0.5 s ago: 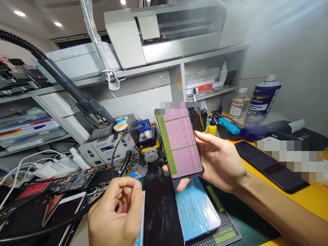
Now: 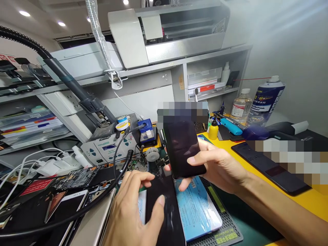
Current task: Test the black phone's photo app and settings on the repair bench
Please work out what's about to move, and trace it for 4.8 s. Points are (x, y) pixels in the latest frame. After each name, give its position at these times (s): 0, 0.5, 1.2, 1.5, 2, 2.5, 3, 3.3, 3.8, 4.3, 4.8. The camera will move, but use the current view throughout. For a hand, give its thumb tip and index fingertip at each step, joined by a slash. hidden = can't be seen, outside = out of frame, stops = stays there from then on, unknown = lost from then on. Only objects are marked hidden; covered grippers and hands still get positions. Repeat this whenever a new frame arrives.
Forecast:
right hand: (189, 163)/(176, 149) (183, 160)/(173, 148) (183, 159)/(172, 148) (183, 160)/(171, 148) (184, 158)/(172, 144) stops

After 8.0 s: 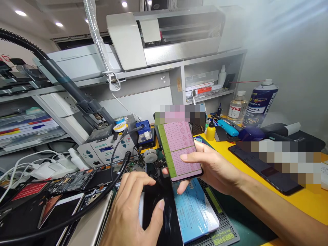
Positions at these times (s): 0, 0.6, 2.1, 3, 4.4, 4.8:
phone showing a pink and green table: (178, 145) (178, 145) (179, 147) (183, 141) (184, 139) (182, 144)
black iPhone with cracked back: (161, 210) (161, 210) (161, 210) (162, 198) (115, 177) (124, 152)
left hand: (156, 195)/(156, 188) (155, 199)/(154, 187) (155, 197)/(153, 187) (175, 204)/(157, 200) (94, 179)/(130, 158) (107, 154)/(135, 140)
right hand: (180, 159)/(168, 146) (182, 161)/(169, 147) (186, 165)/(171, 147) (189, 155)/(176, 136) (188, 147)/(177, 132) (187, 150)/(175, 137)

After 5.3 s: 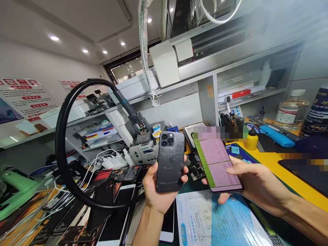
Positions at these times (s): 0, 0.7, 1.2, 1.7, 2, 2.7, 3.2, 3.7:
black iPhone with cracked back: (171, 162) (172, 167) (170, 168) (178, 173) (180, 174) (176, 176) stops
left hand: (159, 161)/(175, 151) (168, 161)/(174, 156) (160, 156)/(179, 153) (169, 158)/(188, 159) (171, 159)/(191, 161) (162, 165)/(182, 157) (161, 165)/(183, 158) (161, 165)/(184, 160)
right hand: (226, 167)/(205, 156) (226, 167)/(209, 151) (225, 167)/(207, 155) (226, 167)/(208, 155) (226, 167)/(208, 154) (228, 166)/(208, 149) stops

